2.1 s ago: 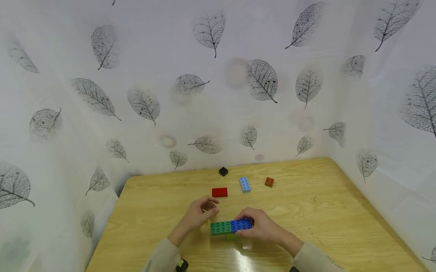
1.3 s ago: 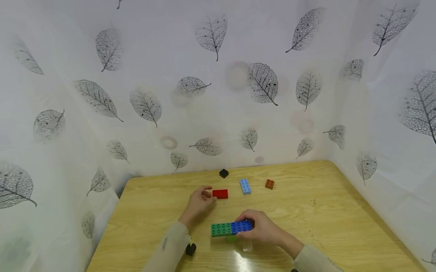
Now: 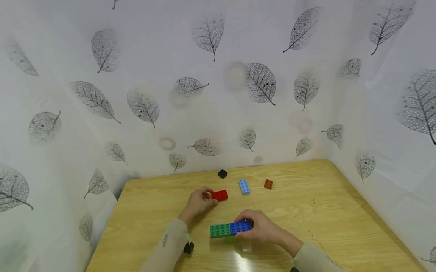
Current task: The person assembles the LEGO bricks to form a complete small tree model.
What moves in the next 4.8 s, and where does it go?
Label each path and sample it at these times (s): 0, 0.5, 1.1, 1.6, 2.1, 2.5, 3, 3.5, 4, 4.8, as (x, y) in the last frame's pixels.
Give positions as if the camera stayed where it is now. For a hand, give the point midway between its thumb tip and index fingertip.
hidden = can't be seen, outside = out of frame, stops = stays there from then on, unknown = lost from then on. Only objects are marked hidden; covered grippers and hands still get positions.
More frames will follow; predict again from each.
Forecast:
red 2x4 LEGO brick: (219, 196) (218, 196) (221, 201) (226, 212) (225, 219) (226, 224) stops
left hand: (216, 198) (213, 198) (216, 205) (220, 215) (220, 222) (220, 226) (220, 229) stops

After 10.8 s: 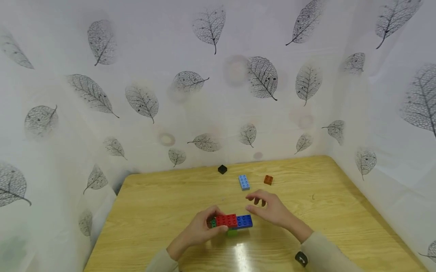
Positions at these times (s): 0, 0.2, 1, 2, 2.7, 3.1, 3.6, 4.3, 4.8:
orange-brown 2x2 LEGO brick: (268, 180) (268, 180) (268, 180) (268, 180) (253, 188) (247, 202) (245, 214) (242, 218) (242, 218)
right hand: (246, 203) (252, 196) (270, 181) (270, 182) (255, 191) (248, 205) (246, 216) (244, 220) (240, 221)

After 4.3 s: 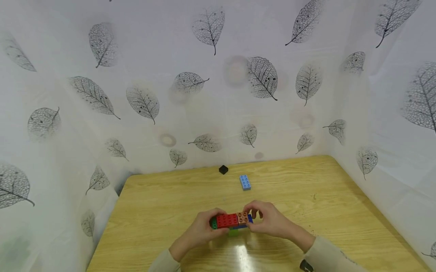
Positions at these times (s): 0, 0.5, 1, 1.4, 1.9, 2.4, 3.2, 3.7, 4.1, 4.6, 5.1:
right hand: (245, 220) (241, 221) (241, 222) (240, 221) (240, 222) (240, 222) (247, 186) stops

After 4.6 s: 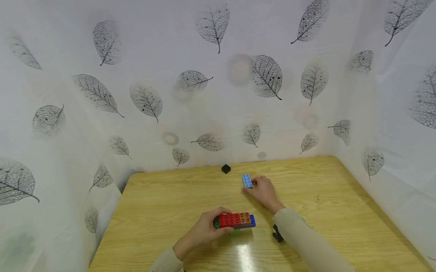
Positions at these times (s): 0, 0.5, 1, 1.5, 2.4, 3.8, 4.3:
light blue 2x4 LEGO brick: (247, 181) (245, 182) (239, 190) (238, 204) (235, 216) stops
right hand: (247, 186) (248, 186) (244, 194) (243, 207) (242, 220) stops

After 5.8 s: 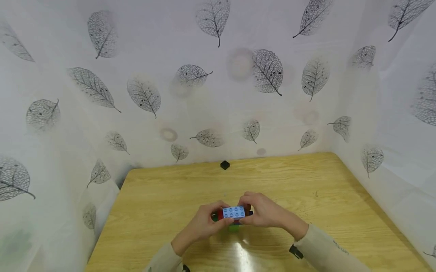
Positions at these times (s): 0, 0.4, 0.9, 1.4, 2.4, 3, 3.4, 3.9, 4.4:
left hand: (233, 216) (233, 216) (233, 216) (232, 214) (219, 171) (221, 165) (223, 166) stops

